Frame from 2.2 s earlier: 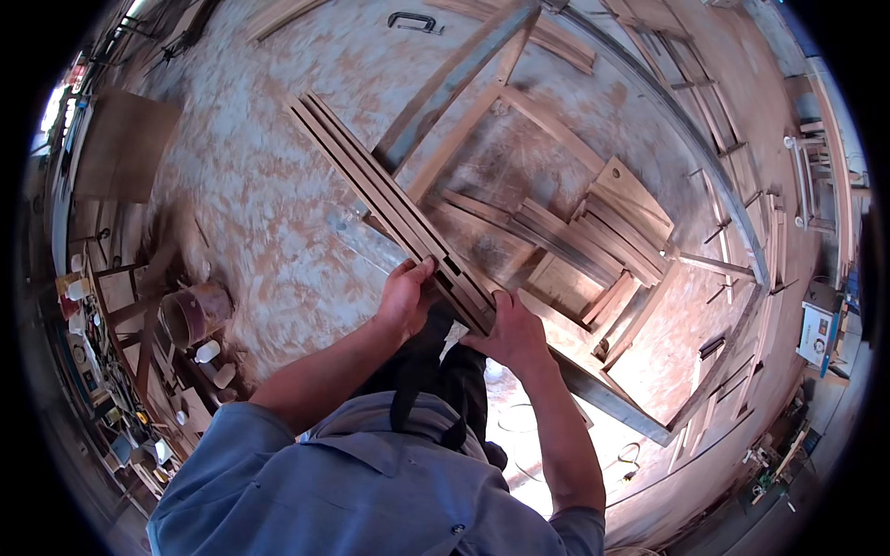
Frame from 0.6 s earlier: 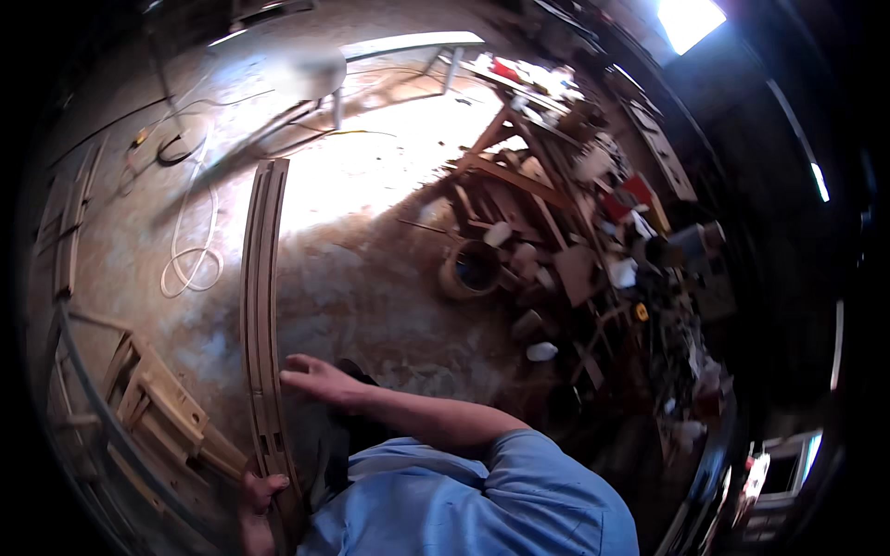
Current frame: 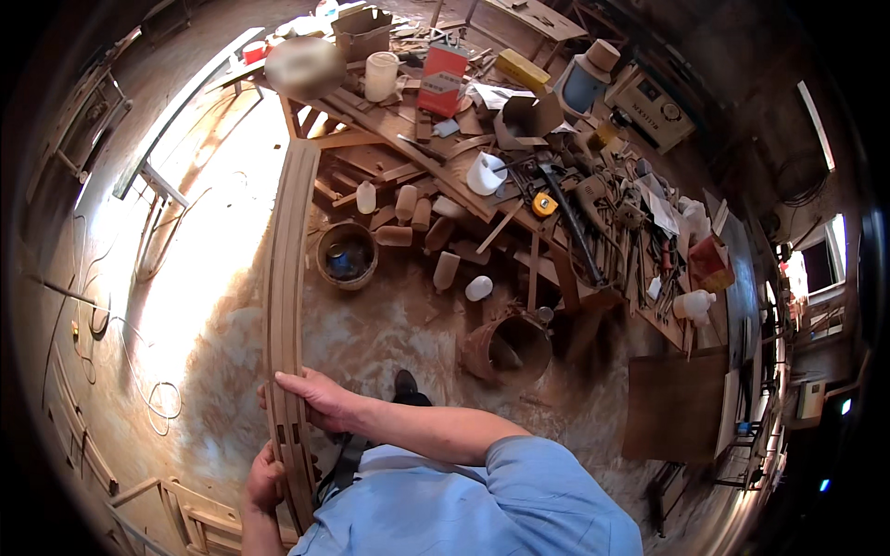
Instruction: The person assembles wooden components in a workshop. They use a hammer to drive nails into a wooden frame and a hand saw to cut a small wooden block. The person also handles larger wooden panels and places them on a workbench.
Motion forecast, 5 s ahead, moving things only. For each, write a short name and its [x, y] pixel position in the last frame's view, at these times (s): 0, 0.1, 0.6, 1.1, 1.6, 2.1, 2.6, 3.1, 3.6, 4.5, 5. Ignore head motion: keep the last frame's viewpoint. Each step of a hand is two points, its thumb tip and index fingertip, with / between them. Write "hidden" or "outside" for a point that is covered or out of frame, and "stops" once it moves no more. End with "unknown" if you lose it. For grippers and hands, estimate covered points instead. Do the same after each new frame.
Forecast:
bundle of grooved wooden rails: [285, 375] [299, 356] [335, 269] [374, 243] [394, 236] [401, 219] [392, 236] [382, 274] [375, 292] [371, 298] [366, 300]
dark-handled glue brush: [510, 165] [510, 165] [510, 165] [499, 173] [510, 172] [511, 176] [525, 153] [436, 221] [410, 239] [404, 276] [426, 251]
left hand: [287, 459]/[294, 438] [279, 433]/[305, 422] [317, 335]/[325, 329] [370, 304]/[375, 298] [394, 275]/[391, 281] [397, 250]/[395, 260] [378, 255]/[401, 267] [366, 293]/[397, 298] [362, 316]/[390, 320] [366, 314]/[383, 315] [343, 321]/[382, 325]
right hand: [277, 372]/[265, 378] [292, 348]/[276, 358] [531, 177]/[527, 183] [514, 160]/[513, 168] [516, 166]/[514, 170] [537, 164]/[531, 173] [560, 134]/[548, 142] [437, 205]/[441, 212] [406, 227]/[411, 236] [403, 276]/[408, 273] [439, 237]/[440, 246]

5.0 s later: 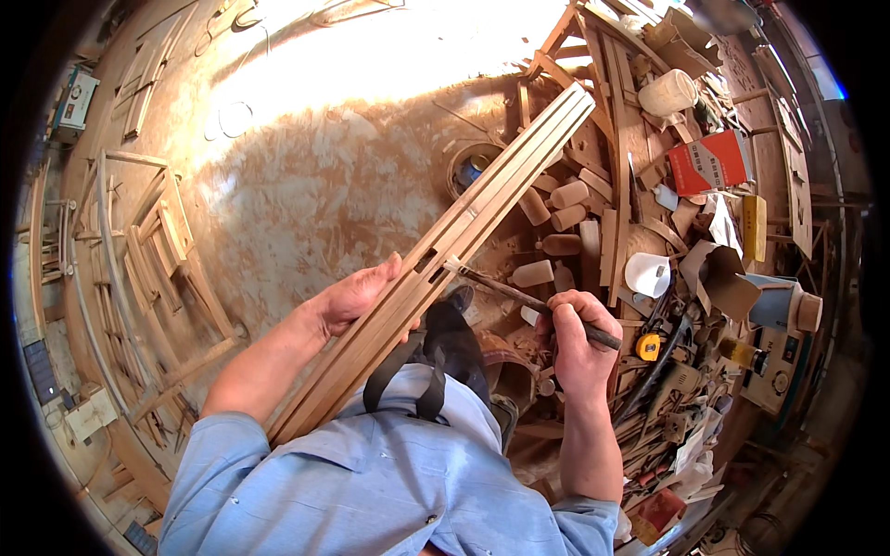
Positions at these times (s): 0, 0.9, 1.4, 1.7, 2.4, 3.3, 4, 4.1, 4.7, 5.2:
bundle of grooved wooden rails: [438, 259] [443, 254] [448, 244] [450, 243] [449, 243] [452, 245] [456, 246] [448, 250] [365, 280] [274, 313]
dark-handled glue brush: [531, 302] [520, 234] [561, 226] [583, 226] [587, 248] [637, 257] [679, 299] [669, 295] [671, 309] [612, 340]
left hand: [397, 254]/[425, 291] [414, 266]/[408, 286] [408, 245]/[428, 272] [408, 240]/[426, 277] [399, 243]/[427, 283] [405, 241]/[430, 283] [407, 248]/[430, 282] [400, 250]/[427, 284] [322, 290]/[359, 318] [244, 328]/[280, 345]
right hand: [556, 306]/[547, 313] [484, 287]/[489, 292] [492, 295]/[492, 295] [499, 290]/[496, 290] [533, 295]/[523, 305] [537, 296]/[529, 305] [690, 310]/[683, 311] [680, 301]/[672, 301] [677, 325]/[658, 323] [394, 315]/[393, 309]

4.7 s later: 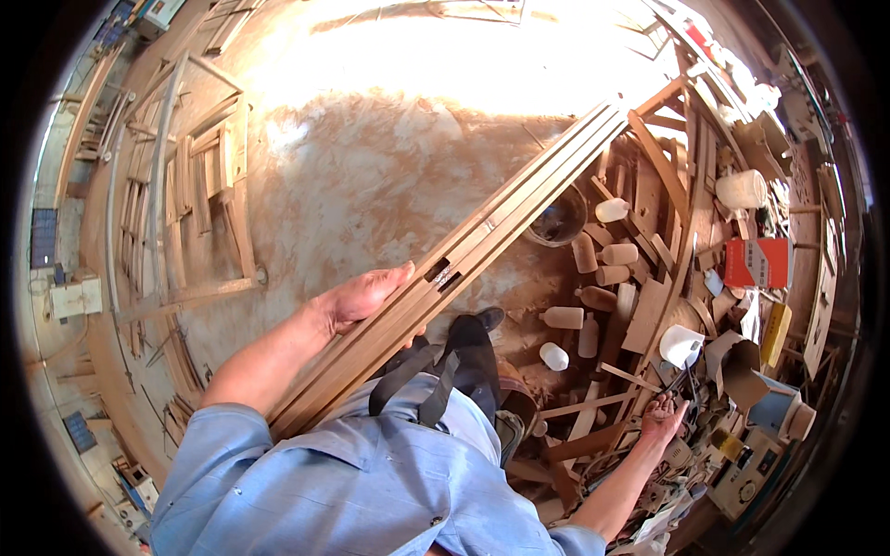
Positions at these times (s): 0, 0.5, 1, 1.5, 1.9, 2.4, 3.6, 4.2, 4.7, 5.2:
bundle of grooved wooden rails: [451, 267] [340, 268] [279, 289] [185, 254] [156, 266] [160, 273] hidden hidden hidden hidden
dark-handled glue brush: [691, 381] [657, 386] hidden hidden hidden hidden hidden hidden hidden hidden
left hand: [406, 261]/[429, 302] [299, 272]/[329, 302] [248, 289]/[284, 316] [186, 302]/[173, 289] [157, 294]/[148, 287] [161, 290]/[153, 282] [339, 439]/[352, 432] [365, 513]/[377, 503] outside outside
right hand: [688, 399]/[672, 392] [455, 311]/[451, 305] [304, 195]/[281, 211] [178, 197]/[176, 215] [187, 216]/[193, 228] [246, 228]/[256, 239] [204, 360]/[207, 355] [246, 463]/[246, 460] [273, 524]/[273, 522] [298, 526]/[301, 521]

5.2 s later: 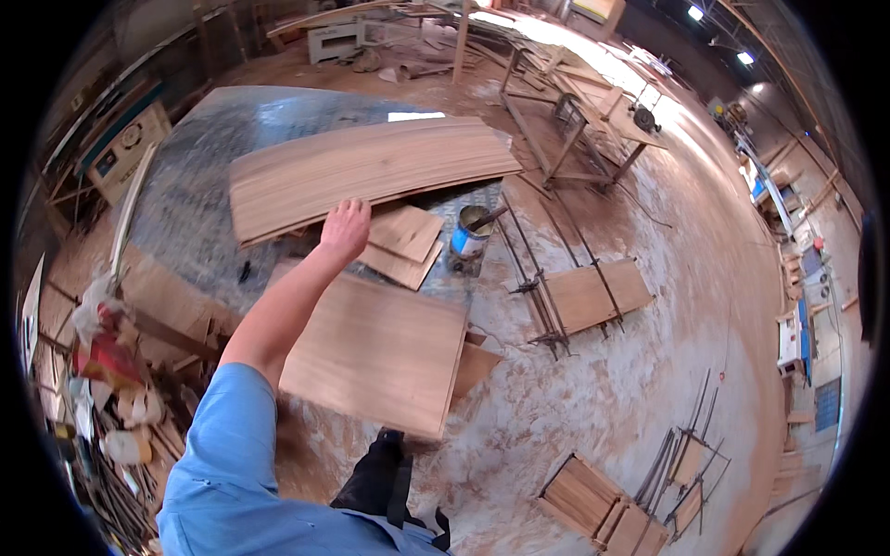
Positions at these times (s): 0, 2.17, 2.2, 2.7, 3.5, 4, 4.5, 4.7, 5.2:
long wide wooden panel: [369, 165] outside outside hidden hidden hidden hidden hidden hidden
left hand: [361, 227]/[363, 209] outside outside unknown

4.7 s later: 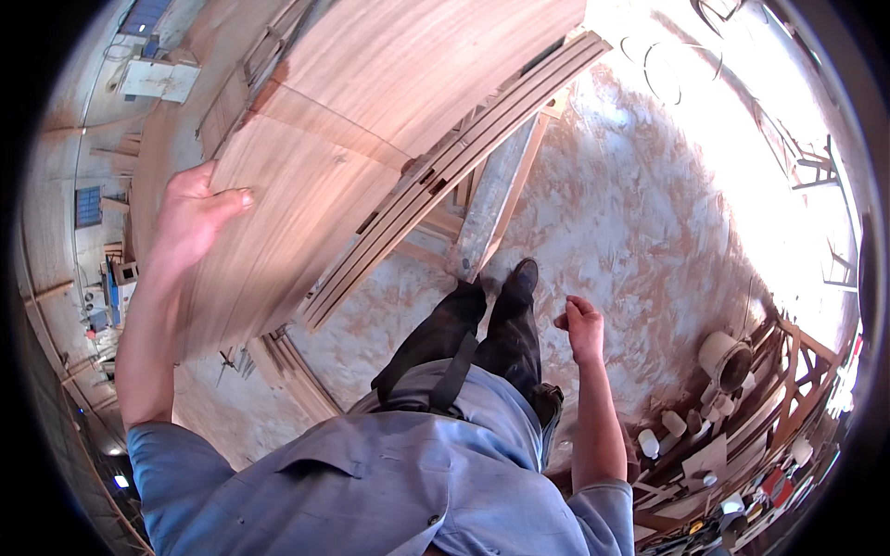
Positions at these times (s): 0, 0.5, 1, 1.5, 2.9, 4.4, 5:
bundle of grooved wooden rails: [431, 182] [431, 182] [436, 182] [446, 191] [439, 184] [446, 193] [448, 192]
long wide wooden panel: [341, 122] [337, 122] [290, 159] [278, 164] [375, 121] [377, 122] [384, 127]
left hand: [244, 198]/[251, 175] [224, 202]/[235, 175] [204, 243]/[213, 217] [203, 246]/[212, 219] [252, 200]/[264, 177] [288, 191]/[282, 176] [299, 196]/[289, 179]
right hand: [569, 303]/[565, 298] [466, 276]/[465, 269] [449, 186]/[440, 189] [460, 197]/[445, 195] [437, 200]/[438, 193] [437, 207]/[433, 197] [447, 208]/[441, 208]

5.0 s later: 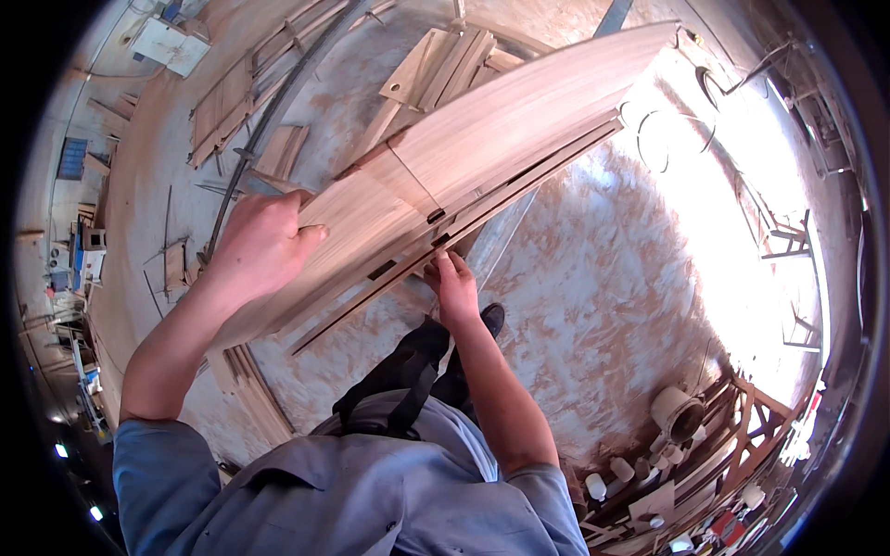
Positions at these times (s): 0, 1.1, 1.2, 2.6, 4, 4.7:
bundle of grooved wooden rails: [441, 238] [416, 249] [416, 249] [318, 358] [434, 242] [467, 236]
long wide wooden panel: [413, 178] [412, 178] [400, 182] [388, 325] [407, 188] [491, 154]
left hand: [317, 231]/[307, 208] [333, 212]/[306, 213] [332, 212]/[305, 215] [242, 339]/[229, 306] [255, 287]/[242, 272] [473, 124]/[451, 67]
right hand: [441, 255]/[433, 253] [398, 4]/outside [405, 23]/[430, 5] [565, 33]/[571, 49] [626, 141]/[609, 106] [620, 307]/[620, 299]

